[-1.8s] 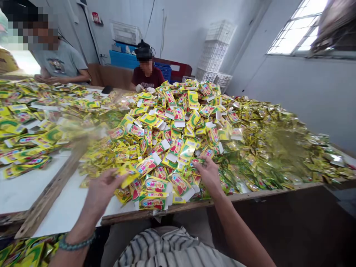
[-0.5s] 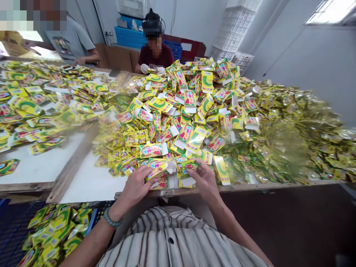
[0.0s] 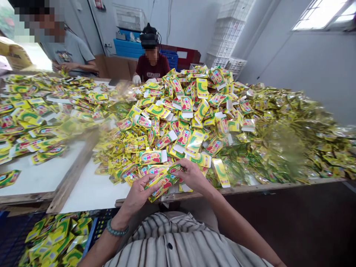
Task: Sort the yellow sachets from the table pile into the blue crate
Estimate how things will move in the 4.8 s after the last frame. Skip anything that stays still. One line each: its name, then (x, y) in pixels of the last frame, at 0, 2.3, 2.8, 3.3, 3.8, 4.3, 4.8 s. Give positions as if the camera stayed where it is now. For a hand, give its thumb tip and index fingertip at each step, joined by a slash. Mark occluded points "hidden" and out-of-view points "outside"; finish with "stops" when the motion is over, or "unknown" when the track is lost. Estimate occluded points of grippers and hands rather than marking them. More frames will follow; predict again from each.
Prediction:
yellow carton with watermelon print: (152, 157) (152, 157) (152, 157) (152, 157) (152, 157) (150, 153) (153, 175)
green sachet: hidden hidden (181, 168) (159, 174) (163, 183) (184, 155) (172, 156)
yellow sachet: hidden hidden hidden (174, 176) (167, 178) (186, 154) (170, 161)
right hand: (172, 172)/(170, 170) (242, 168)/(239, 158) (181, 172)/(183, 166) (170, 172)/(174, 169) (165, 179)/(166, 174) (180, 155)/(183, 152) (171, 160)/(171, 157)

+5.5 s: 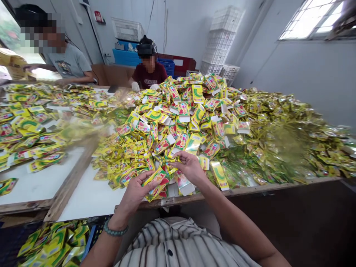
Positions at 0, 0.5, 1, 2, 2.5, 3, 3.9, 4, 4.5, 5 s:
yellow carton with watermelon print: (156, 183) (159, 185) (156, 187) (103, 159) (72, 151) stops
yellow sachet: hidden hidden hidden hidden hidden (169, 171) (183, 176) (178, 175) (166, 176) (180, 167)
green sachet: hidden hidden hidden hidden hidden hidden (204, 170) (188, 177) (173, 174) (184, 170)
left hand: (160, 180)/(158, 173) (162, 183)/(159, 175) (159, 182)/(159, 175) (94, 159)/(90, 154) (127, 166)/(123, 159) (175, 172)/(169, 168) (187, 173)/(181, 170) (184, 175)/(177, 170) (172, 178)/(167, 174) (168, 180)/(163, 162)
right hand: (168, 163)/(172, 160) (172, 171)/(168, 171) (166, 176)/(162, 167) (134, 157)/(131, 151) (147, 152)/(142, 150) (209, 162)/(207, 160) (213, 170)/(217, 175) (192, 174)/(197, 180) (171, 178)/(172, 175) (178, 171)/(177, 168)

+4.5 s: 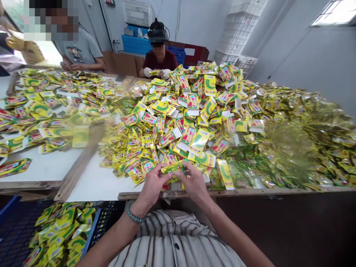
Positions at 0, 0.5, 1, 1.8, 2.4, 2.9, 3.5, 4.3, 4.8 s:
yellow carton with watermelon print: hidden (163, 173) (163, 174) (166, 179) (162, 183) (161, 184) (163, 181) hidden hidden
yellow sachet: (170, 170) (185, 162) (189, 158) (181, 163) hidden hidden hidden hidden hidden
green sachet: (177, 169) (188, 166) (188, 161) (182, 168) hidden hidden hidden hidden hidden
left hand: (175, 173)/(171, 168) (171, 174)/(167, 156) (167, 177)/(158, 170) (165, 175)/(160, 169) (168, 178)/(165, 169) (167, 177)/(165, 169) (168, 180)/(168, 171) unknown
right hand: (175, 172)/(176, 170) (182, 166)/(181, 163) (185, 163)/(188, 159) (181, 164)/(182, 162) (175, 166)/(173, 161) (175, 171)/(171, 166) (168, 179)/(168, 162) (212, 169)/(204, 157) (216, 159)/(205, 153)

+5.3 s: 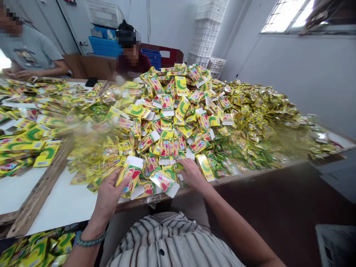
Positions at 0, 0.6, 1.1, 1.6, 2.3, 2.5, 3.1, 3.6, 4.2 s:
yellow carton with watermelon print: (130, 175) (148, 192) (104, 201) (93, 210) (86, 212) (83, 205) (89, 203) (91, 205) (94, 201)
green sachet: hidden hidden (112, 167) (104, 176) (95, 187) (86, 182) hidden hidden hidden
yellow sachet: hidden hidden hidden hidden hidden hidden (101, 175) (106, 180) (105, 174)
left hand: (131, 174)/(128, 167) (146, 193)/(152, 183) (98, 200)/(105, 189) (86, 206)/(96, 193) (81, 201)/(90, 190) (74, 197)/(81, 186) (83, 194)/(90, 182) (86, 197)/(94, 183) (92, 192)/(99, 180)
right hand: (179, 169)/(177, 164) (150, 174)/(151, 164) (108, 172)/(118, 171) unknown

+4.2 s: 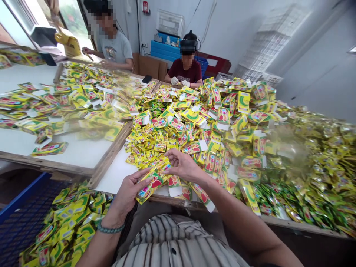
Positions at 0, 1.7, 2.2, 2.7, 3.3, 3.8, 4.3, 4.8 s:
yellow carton with watermelon print: (149, 186) hidden (81, 153) stops
yellow carton with watermelon print: hidden hidden hidden (173, 160) (202, 193) (224, 200) (214, 199) (201, 195)
yellow sachet: hidden hidden (186, 153) (198, 153) (213, 177) (238, 189) hidden hidden
green sachet: hidden hidden hidden hidden hidden (276, 200) (230, 187) (214, 183)
left hand: (153, 179)/(153, 168) (119, 139)/(102, 129) (155, 166)/(154, 164) (171, 164)/(167, 157) (210, 191)/(202, 175) (233, 197)/(223, 181) (223, 195)/(213, 180) (208, 191)/(201, 178)
right hand: (162, 173)/(163, 159) (169, 162)/(168, 159) (188, 156)/(185, 151) (200, 156)/(198, 153) (212, 178)/(213, 175) (279, 201)/(276, 197) (235, 183)/(233, 182) (215, 180)/(219, 185)

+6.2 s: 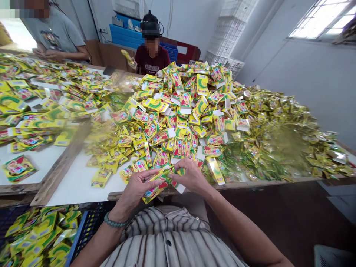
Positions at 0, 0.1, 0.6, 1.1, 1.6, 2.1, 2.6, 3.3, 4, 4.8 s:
yellow carton with watermelon print: (156, 187) (155, 188) (153, 189) (3, 133) hidden hidden hidden hidden hidden hidden
yellow sachet: hidden hidden hidden hidden (126, 147) (166, 167) (180, 169) (174, 171) (166, 173) (185, 175)
green sachet: hidden hidden hidden hidden hidden hidden hidden (241, 159) (172, 167) (189, 172)
left hand: (163, 181)/(162, 170) (163, 182)/(163, 170) (159, 178)/(159, 170) (38, 139)/(12, 131) (115, 166)/(110, 162) (169, 170)/(166, 165) (184, 169)/(178, 163) (179, 169)/(172, 165) (163, 169)/(163, 165) (171, 187)/(168, 173)
right hand: (170, 175)/(175, 174) (168, 177)/(172, 176) (156, 183)/(156, 186) (142, 157)/(139, 156) (135, 147)/(130, 149) (175, 164)/(174, 164) (218, 165)/(220, 164) (234, 157)/(235, 157) (175, 168)/(175, 168) (190, 172)/(190, 169)

